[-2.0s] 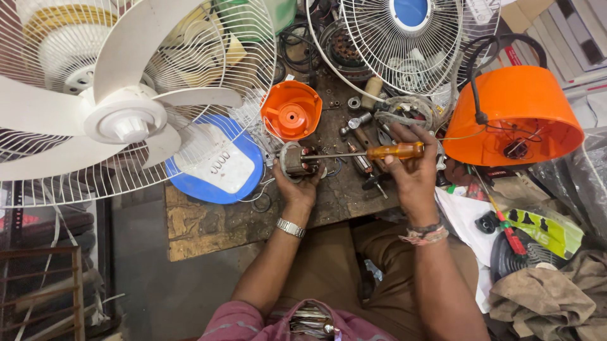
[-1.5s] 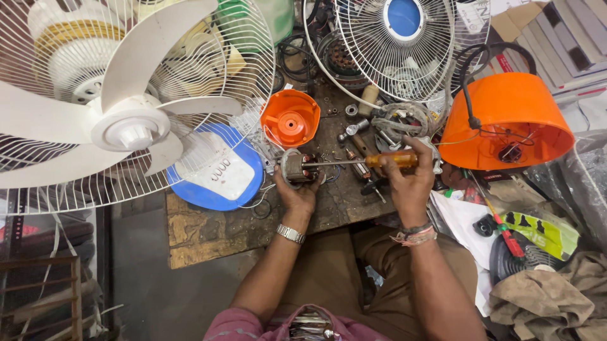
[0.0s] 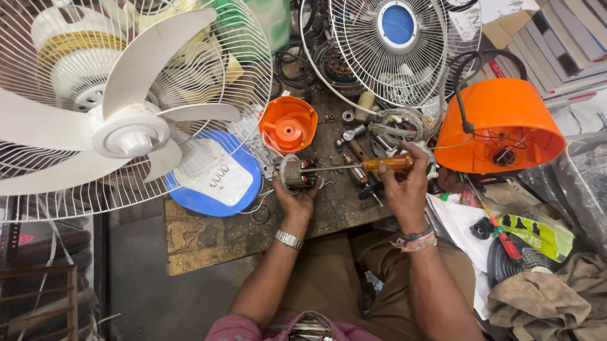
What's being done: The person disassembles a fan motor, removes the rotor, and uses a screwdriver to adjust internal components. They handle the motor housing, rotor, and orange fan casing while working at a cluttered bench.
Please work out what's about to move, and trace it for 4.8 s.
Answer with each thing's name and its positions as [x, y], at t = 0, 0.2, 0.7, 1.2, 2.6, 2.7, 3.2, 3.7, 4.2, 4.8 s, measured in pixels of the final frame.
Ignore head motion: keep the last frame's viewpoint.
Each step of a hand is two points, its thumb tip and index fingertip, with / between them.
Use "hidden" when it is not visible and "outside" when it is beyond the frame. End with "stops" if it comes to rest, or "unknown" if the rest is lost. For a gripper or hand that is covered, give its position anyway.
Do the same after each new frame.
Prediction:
motor stator with copper windings: [297, 172] [297, 173] [297, 173] [300, 175] [284, 209] [286, 211] [284, 214] [300, 195] stops
orange-handled screwdriver: [371, 165] [371, 164] [371, 164] [375, 169] [330, 191] stops
left hand: [274, 174]/[290, 166] [274, 174]/[291, 166] [274, 173]/[290, 166] [276, 172]/[294, 164] [272, 179]/[293, 166] [274, 179]/[291, 166] [301, 196]/[267, 172] [300, 276]/[291, 251] [270, 317]/[267, 311] [272, 304]/[271, 301]
right hand: [382, 161]/[404, 141] [382, 165]/[401, 140] [381, 167]/[398, 144] [384, 167]/[405, 151] [351, 219]/[347, 202] [356, 239]/[352, 224] [393, 275]/[395, 265] [445, 300]/[431, 302] [419, 308]/[411, 319] [410, 303]/[402, 316]

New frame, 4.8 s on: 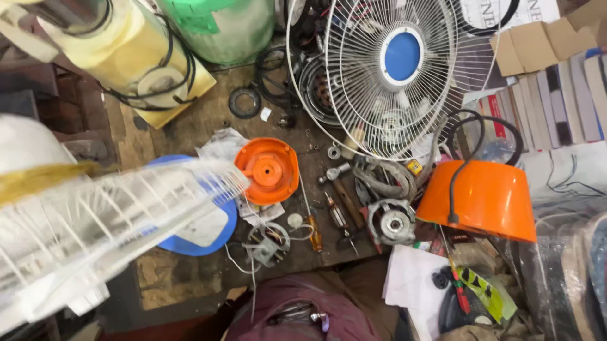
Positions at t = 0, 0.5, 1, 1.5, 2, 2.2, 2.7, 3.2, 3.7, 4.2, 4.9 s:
motor stator with copper windings: [267, 243] [267, 243] [267, 184] [296, 170] [302, 162] [297, 165] [288, 161] [287, 155] [285, 164] [284, 162] [289, 160]
black-handled screwdriver: hidden hidden hidden [425, 152] [417, 164] [415, 169] [384, 167] [326, 191] [386, 137] [381, 138] [327, 189]
silver metal motor housing: [393, 224] [393, 224] [393, 224] [393, 224] [361, 121] [317, 128] stops
small green plastic piece: hidden hidden hidden hidden hidden hidden hidden [314, 184] [367, 170] [391, 143] [391, 143]
left hand: [266, 301]/[265, 298] [254, 265]/[256, 261] [267, 196]/[240, 177] [309, 185]/[273, 155] [292, 164]/[290, 150] [287, 164]/[291, 154] [271, 147]/[281, 146] [272, 142]/[279, 143] [267, 150]/[277, 148] [263, 150]/[278, 150] [278, 147]/[285, 149]
right hand: [402, 290]/[394, 303] [389, 299]/[395, 314] [397, 159]/[399, 148] [416, 165]/[438, 150] [434, 173]/[421, 168] [431, 176]/[412, 168] [367, 182]/[367, 178] [332, 211]/[339, 191] [389, 158]/[392, 153] [384, 162]/[391, 146] [338, 210]/[340, 191]

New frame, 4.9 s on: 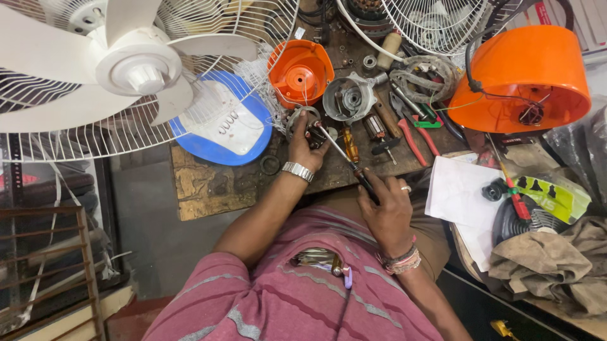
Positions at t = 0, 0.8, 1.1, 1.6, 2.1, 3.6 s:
right hand: [362, 189]/[368, 169] [367, 188]/[364, 170] [369, 188]/[364, 170] [369, 187]/[356, 162] [369, 179]/[360, 153] [365, 192]/[371, 177]

